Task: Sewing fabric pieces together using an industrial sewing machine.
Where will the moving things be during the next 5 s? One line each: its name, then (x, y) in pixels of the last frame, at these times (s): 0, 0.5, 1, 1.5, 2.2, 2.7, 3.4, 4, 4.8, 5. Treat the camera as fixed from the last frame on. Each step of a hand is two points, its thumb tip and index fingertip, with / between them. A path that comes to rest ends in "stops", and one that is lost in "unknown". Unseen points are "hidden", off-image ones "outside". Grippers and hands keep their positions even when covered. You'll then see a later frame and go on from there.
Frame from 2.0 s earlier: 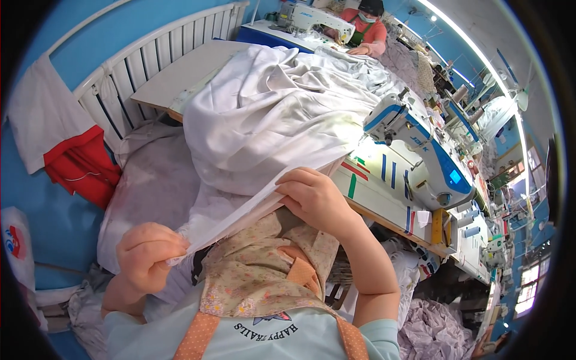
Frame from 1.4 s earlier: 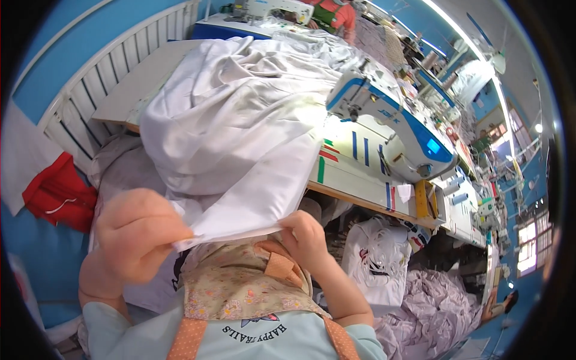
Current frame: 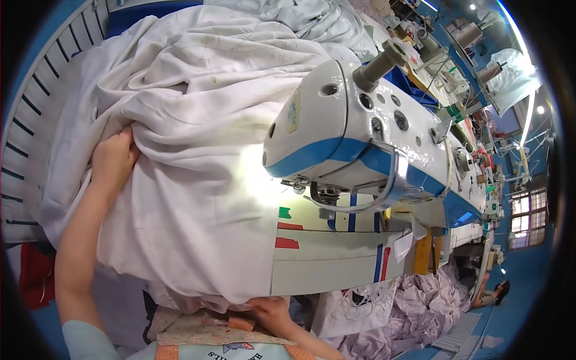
large white fabric sheet: (189, 153) (190, 157) (184, 164) (197, 159) (184, 160) (178, 197) (166, 243) (171, 235) (174, 247) (172, 248)
left hand: (134, 142)/(127, 140) (147, 97)/(148, 86) (249, 151)/(251, 135) (256, 104)/(243, 98) (251, 67)/(240, 60) (170, 278)/(171, 259) (237, 337)/(240, 337) (237, 339)/(244, 340) (243, 344)/(253, 342) (241, 345)/(249, 341)
right hand: (251, 308)/(247, 303) (258, 310)/(253, 306) (258, 317)/(252, 312) (264, 298)/(260, 290) (280, 252)/(267, 241) (254, 317)/(246, 307) (255, 344)/(256, 322) (261, 333)/(261, 316) (271, 341)/(259, 335) (265, 341)/(258, 335)

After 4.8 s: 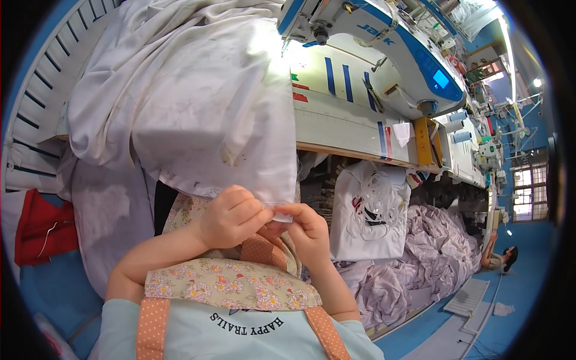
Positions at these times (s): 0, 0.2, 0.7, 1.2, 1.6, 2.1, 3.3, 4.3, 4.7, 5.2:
large white fabric sheet: (203, 94) (201, 94) (198, 84) (195, 81) (200, 74) (196, 65) (204, 77) (201, 78) (207, 63) (199, 76)
left hand: (258, 223)/(269, 210) (256, 220)/(266, 208) (246, 215)/(258, 198) (152, 118)/(146, 105) (177, 51)/(175, 48) (269, 46)/(272, 37) (286, 26)/(286, 24) (160, 73)/(164, 55) (221, 20)/(224, 14) (195, 88)/(215, 63)
right hand: (289, 220)/(276, 208) (283, 220)/(275, 206) (284, 213)/(279, 204) (276, 204)/(272, 200) (265, 208)/(262, 201) (271, 215)/(266, 207) (282, 189)/(277, 177) (284, 175)/(277, 161) (274, 171)/(268, 158) (267, 177)/(265, 159)

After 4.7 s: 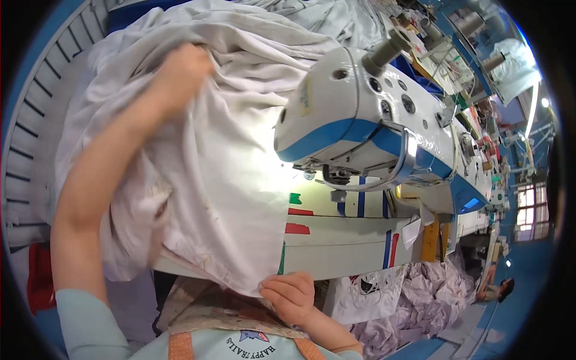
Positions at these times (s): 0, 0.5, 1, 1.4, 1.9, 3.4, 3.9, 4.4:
large white fabric sheet: (193, 135) (186, 155) (183, 141) (179, 139) (176, 147) stops
small white care label: hidden hidden (416, 237) (406, 228) (409, 259) (269, 298) stops
left hand: (205, 83)/(210, 70) (179, 192)/(199, 160) (231, 230)/(246, 221) (225, 229)/(240, 222) (248, 254)/(267, 232) (260, 291)/(252, 289) (260, 290)/(249, 290) (244, 290)/(243, 271)
right hand: (269, 297)/(263, 289) (263, 299)/(260, 289) (362, 261)/(366, 255) (406, 230)/(407, 230) (401, 254)/(400, 249) (275, 284)/(278, 283) (275, 284)/(282, 286) (282, 290)/(281, 294)

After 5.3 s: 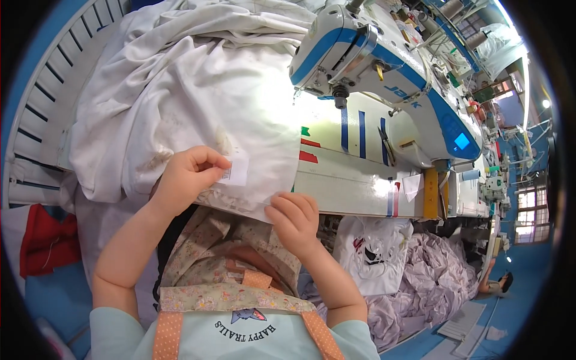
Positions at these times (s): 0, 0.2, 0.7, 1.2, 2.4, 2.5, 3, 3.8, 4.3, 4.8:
large white fabric sheet: (198, 108) (197, 105) (197, 91) (198, 83) (205, 86) (203, 86) (197, 98) (197, 86) (191, 89) (193, 90)
small white care label: (233, 170) (224, 169) (285, 131) (286, 113) hidden hidden (281, 83) stops
left hand: (220, 170)/(225, 164) (212, 169)/(216, 165) (270, 130)/(275, 129) (275, 112)/(275, 113) (271, 110)/(276, 107) (272, 104)/(276, 99) (263, 190)/(274, 173) (268, 191)/(272, 185) stops
right hand: (277, 213)/(270, 207) (280, 210)/(275, 202) (284, 216)/(278, 208) (281, 218)/(275, 208) (288, 205)/(281, 191) (288, 199)/(283, 186) (292, 176)/(289, 168) (293, 189)/(293, 180) stops

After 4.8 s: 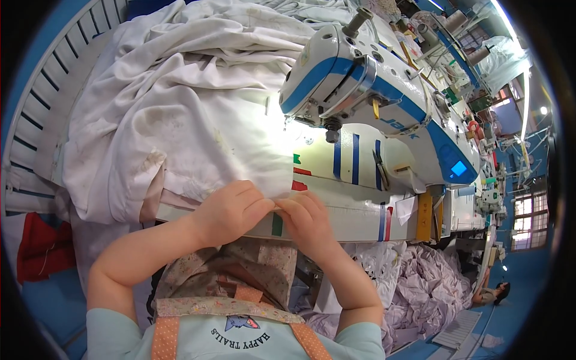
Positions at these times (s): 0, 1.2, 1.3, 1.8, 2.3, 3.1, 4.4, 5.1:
large white fabric sheet: (184, 108) (193, 92) (194, 91) (201, 79) (196, 81) (200, 84) (210, 79) (179, 72)
white ribbon strip: hidden hidden hidden hidden hidden hidden (417, 281) (211, 126)
left hand: (256, 220)/(260, 212) (256, 203)/(278, 190) (257, 200)/(279, 187) (263, 172)/(273, 141) (261, 176)/(271, 167) (246, 153)/(268, 147) (249, 145)/(264, 143) (258, 157)/(266, 147)
right hand: (283, 217)/(282, 209) (283, 226)/(277, 212) (283, 223)/(278, 209) (288, 200)/(282, 183) (290, 183)/(284, 168) (251, 246)/(248, 230) (429, 284)/(427, 278) (269, 134)/(257, 117)

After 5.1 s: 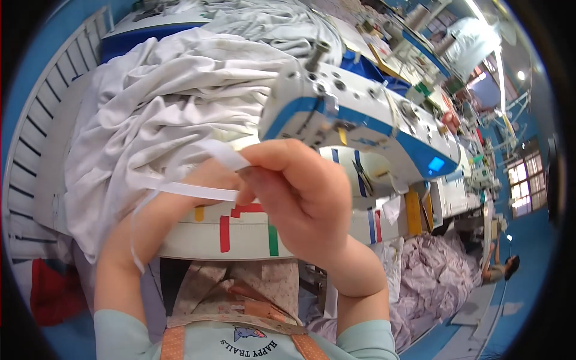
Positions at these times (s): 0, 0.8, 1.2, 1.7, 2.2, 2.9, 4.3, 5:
large white fabric sheet: (162, 117) (172, 120) (173, 128) (175, 119) (172, 118) (171, 118) (180, 116) (183, 110)
white ribbon strip: (203, 180) (268, 206) (280, 198) (283, 196) (277, 200) (284, 206) (221, 156) (222, 157)
white ribbon strip: (140, 216) (278, 225) (276, 239) hidden hidden hidden hidden hidden
left hand: (247, 187)/(252, 176) (251, 197)/(269, 187) (247, 194)/(267, 184) (245, 191)/(263, 183) (247, 193)/(266, 183) (248, 191)/(259, 181) stops
right hand: (251, 179)/(239, 167) (273, 186)/(276, 186) (277, 276)/(281, 266) (359, 287)/(362, 284) (289, 195)/(285, 186) (280, 180)/(265, 173) (306, 181)/(307, 171) (277, 195)/(285, 186)

